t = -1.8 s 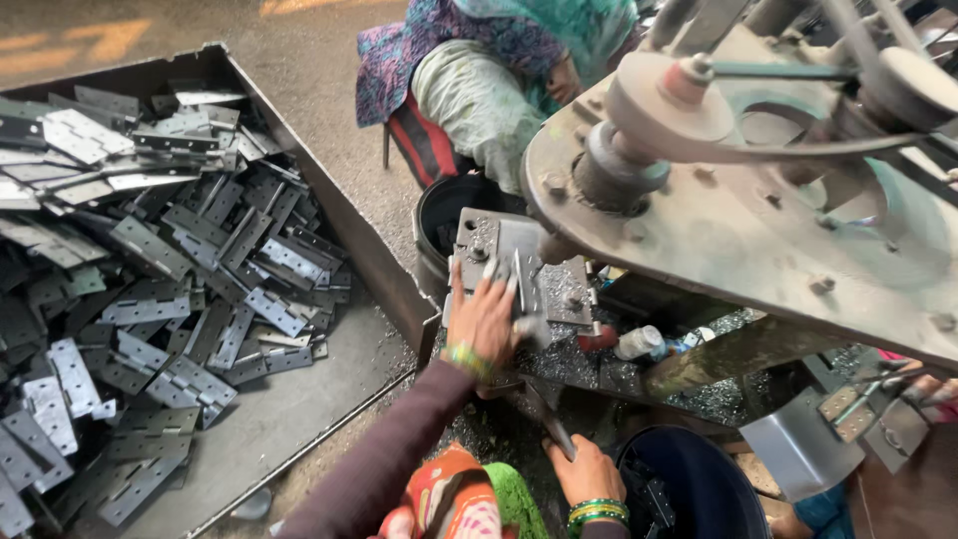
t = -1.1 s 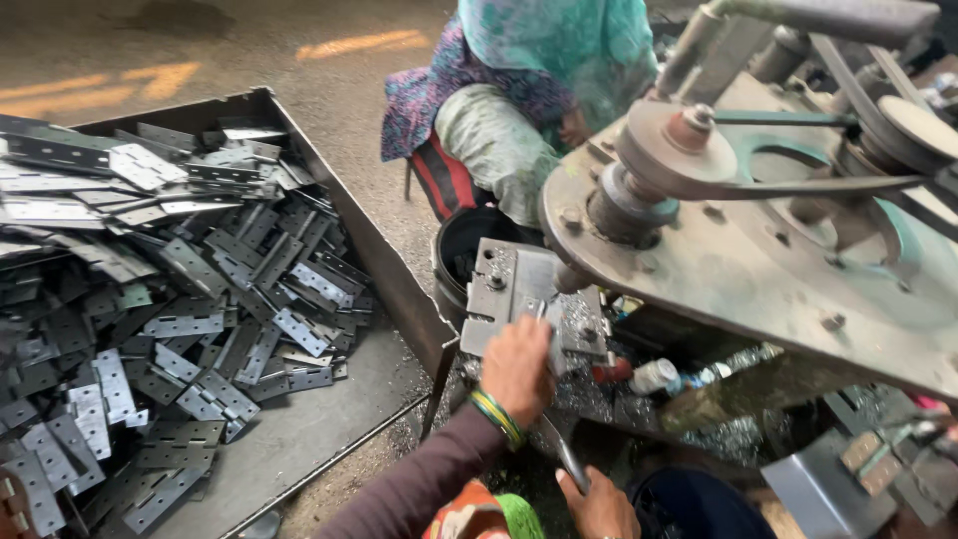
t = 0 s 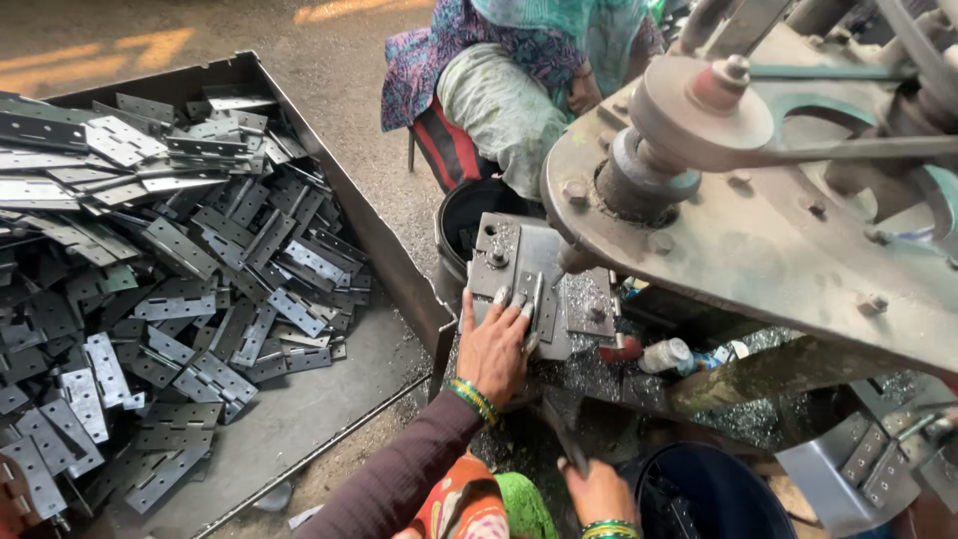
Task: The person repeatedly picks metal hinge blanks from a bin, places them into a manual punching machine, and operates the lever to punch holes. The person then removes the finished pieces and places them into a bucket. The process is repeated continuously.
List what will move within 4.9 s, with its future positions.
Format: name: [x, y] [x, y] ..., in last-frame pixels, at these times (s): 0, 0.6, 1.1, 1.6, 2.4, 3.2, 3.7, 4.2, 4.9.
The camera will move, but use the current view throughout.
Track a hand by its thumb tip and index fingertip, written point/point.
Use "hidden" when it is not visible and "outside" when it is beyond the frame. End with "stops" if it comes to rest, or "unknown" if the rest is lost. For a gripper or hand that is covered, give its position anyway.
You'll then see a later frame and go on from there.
metal machine lever handle: [570, 446] [575, 446] [565, 451] [559, 455] [551, 440] [570, 453] [573, 460] [576, 434] [559, 438]
steel hinge: [536, 307] [539, 288] [540, 275] [540, 259] hidden hidden hidden hidden hidden
steel hinge: hidden hidden hidden hidden hidden [293, 392] [530, 330] [545, 319] [539, 308]
left hand: [526, 338]/[525, 305] [522, 319]/[527, 293] [528, 305]/[528, 287] [530, 296]/[533, 282] [431, 413]/[444, 392] [290, 409]/[272, 403] [520, 347]/[502, 310] [536, 348]/[532, 310] [525, 343]/[527, 309]
right hand: [562, 462]/[580, 481] [568, 463]/[583, 478] [559, 465]/[574, 483] [555, 464]/[566, 476] [429, 482]/[443, 481] [570, 460]/[585, 477] [566, 470]/[583, 483] [561, 438]/[586, 449] [555, 444]/[569, 466]

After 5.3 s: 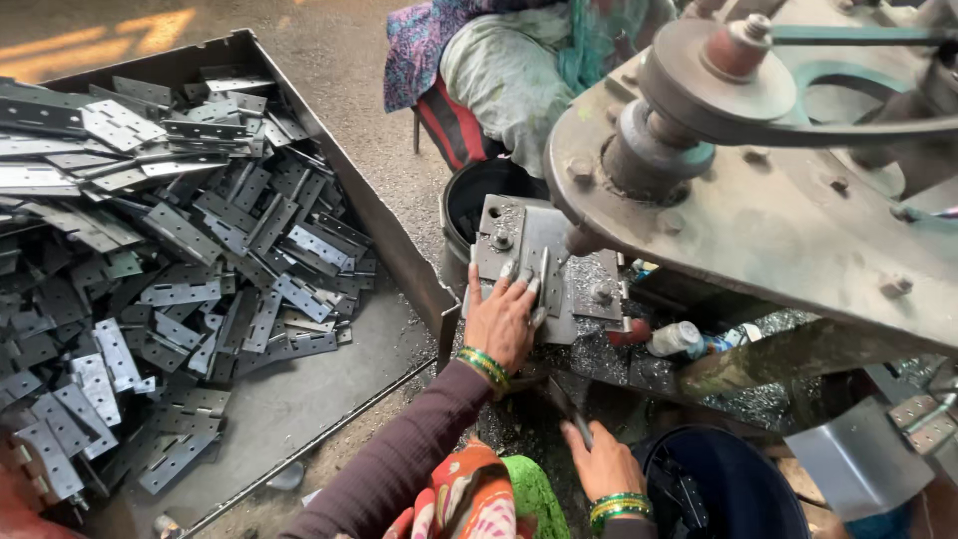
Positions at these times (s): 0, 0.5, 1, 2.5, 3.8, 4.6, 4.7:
steel hinge: [543, 281] [546, 272] [547, 257] [553, 303] [548, 297] stops
left hand: [536, 312]/[532, 284] [527, 302]/[534, 268] [533, 282]/[534, 258] [556, 329]/[549, 294] [538, 337]/[532, 296] [542, 331]/[536, 298] [542, 334]/[533, 305]
right hand: [568, 431]/[584, 445] [566, 437]/[588, 457] [557, 432]/[577, 456] [570, 438]/[590, 457] [565, 440]/[584, 456] [560, 445]/[583, 468] [563, 442]/[588, 460]

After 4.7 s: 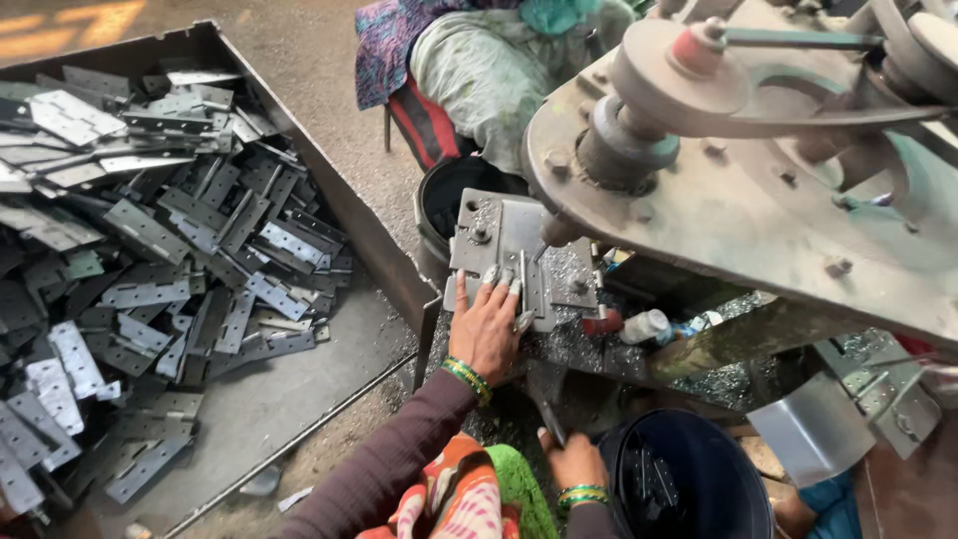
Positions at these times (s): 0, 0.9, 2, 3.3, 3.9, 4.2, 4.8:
metal machine lever handle: [551, 421] [552, 407] [557, 403] [563, 398] [541, 410] [538, 422] [438, 522]
steel hinge: [522, 287] [526, 267] [521, 252] [523, 251] [525, 233] [520, 234] hidden
left hand: [521, 323]/[511, 295] [518, 302]/[514, 280] [510, 284]/[507, 275] [505, 284]/[510, 283] [503, 268]/[510, 259] [506, 284]/[510, 277] [413, 408]/[422, 380]
right hand: [542, 428]/[566, 445] [549, 426]/[569, 444] [555, 430]/[569, 447] [553, 419]/[576, 437] [541, 435]/[553, 451] [544, 438]/[560, 443] [488, 435]/[470, 439]

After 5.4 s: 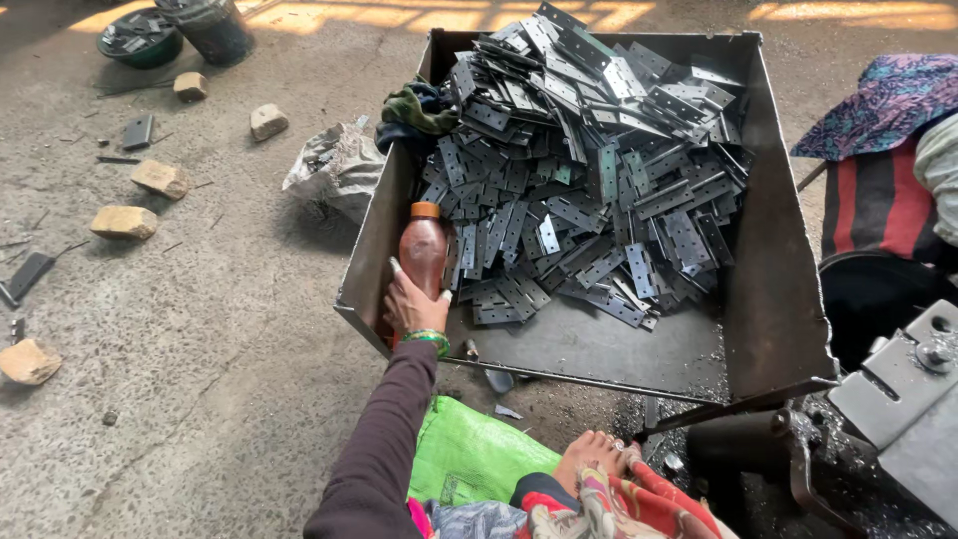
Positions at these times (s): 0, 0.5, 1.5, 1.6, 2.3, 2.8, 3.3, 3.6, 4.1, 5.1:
orange plastic bottle: [421, 262] [563, 307] hidden hidden hidden hidden hidden [682, 478] [667, 481] [674, 468]
steel hinge: hidden hidden hidden hidden hidden hidden [534, 282] [632, 358] stops
handful of steel hinges: hidden [415, 304] [428, 273] [429, 272] [535, 283] [537, 336] [537, 336] [537, 336] hidden hidden
left hand: [448, 296]/[392, 261] [574, 334]/[535, 280] [458, 275]/[407, 256] [454, 273]/[408, 252] [541, 288]/[533, 271] [452, 290]/[422, 247] [537, 325]/[529, 284] [466, 288]/[423, 265] [561, 300]/[531, 274] [578, 302]/[556, 293]
right hand: [667, 493]/[623, 468] [646, 473]/[636, 432] unknown

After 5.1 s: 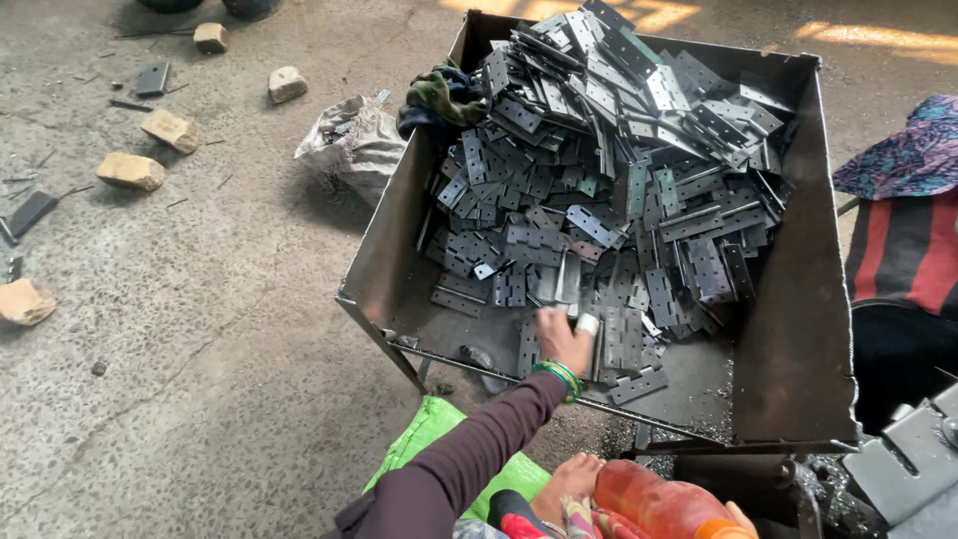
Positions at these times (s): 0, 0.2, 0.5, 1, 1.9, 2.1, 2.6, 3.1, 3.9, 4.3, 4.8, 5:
orange plastic bottle: [666, 503] [680, 510] [682, 518] [702, 492] [415, 280] [413, 288] [399, 288] [399, 288] [399, 288] hidden hidden hidden
steel hinge: hidden hidden hidden [496, 319] [496, 319] [496, 319] [509, 316] [512, 303] outside outside outside outside
left hand: [588, 321]/[566, 308] [590, 334]/[578, 311] [486, 291]/[446, 269] outside/[738, 422] [436, 268]/[383, 234] [420, 269]/[373, 229] [493, 324]/[502, 287] [492, 315]/[495, 302] outside outside outside/[955, 520] [914, 534]/[953, 512]
right hand: [639, 499]/[693, 443] [642, 498]/[698, 443] [643, 505]/[704, 454] [654, 480]/[741, 446] outside/[637, 513] [673, 526]/[648, 496] outside/[627, 507] outside/[635, 512] outside outside outside outside

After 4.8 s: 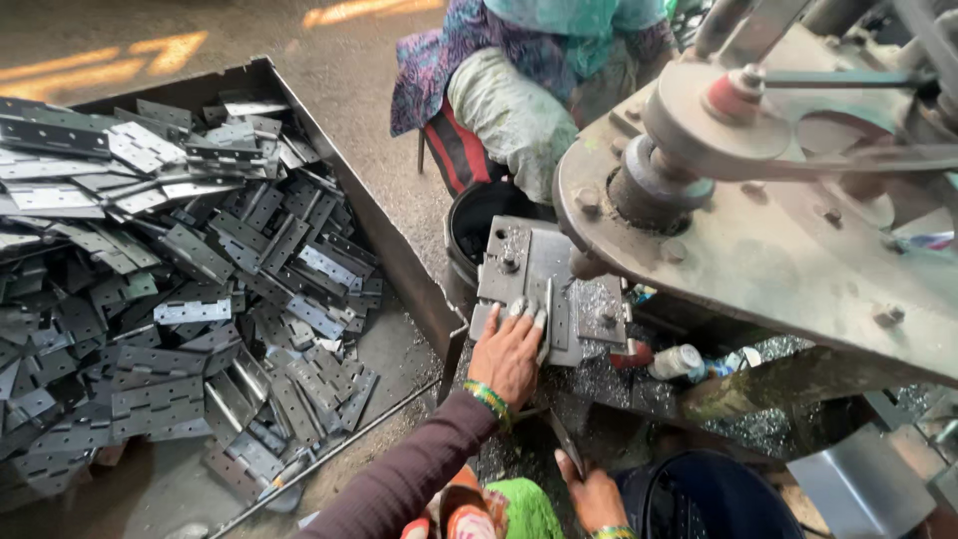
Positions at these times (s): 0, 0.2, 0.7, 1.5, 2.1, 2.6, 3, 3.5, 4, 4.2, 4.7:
metal machine lever handle: [567, 445] [584, 435] [585, 440] [573, 442] [572, 447] [580, 439] [567, 453] [590, 472] [585, 461] [591, 457] [580, 461]
steel hinge: [549, 314] [549, 305] [548, 286] [551, 275] [552, 267] [552, 266] [551, 268] [566, 362] [550, 321] [542, 328] [551, 320]
left hand: [530, 349]/[536, 315] [533, 340]/[536, 309] [533, 311]/[539, 285] [538, 300]/[540, 289] [535, 293]/[539, 294] [537, 296]/[539, 287] [532, 294]/[538, 275] [539, 376]/[556, 359] [570, 379]/[567, 346] [534, 370]/[530, 326] [540, 355]/[541, 318]
right hand: [563, 454]/[578, 471] [575, 451]/[596, 468] [577, 453]/[598, 472] [566, 452]/[586, 477] [564, 453]/[582, 466] [575, 453]/[597, 473] [567, 461]/[588, 493] [576, 451]/[597, 466] [574, 456]/[594, 466] [575, 457]/[600, 463] [561, 459]/[582, 481]

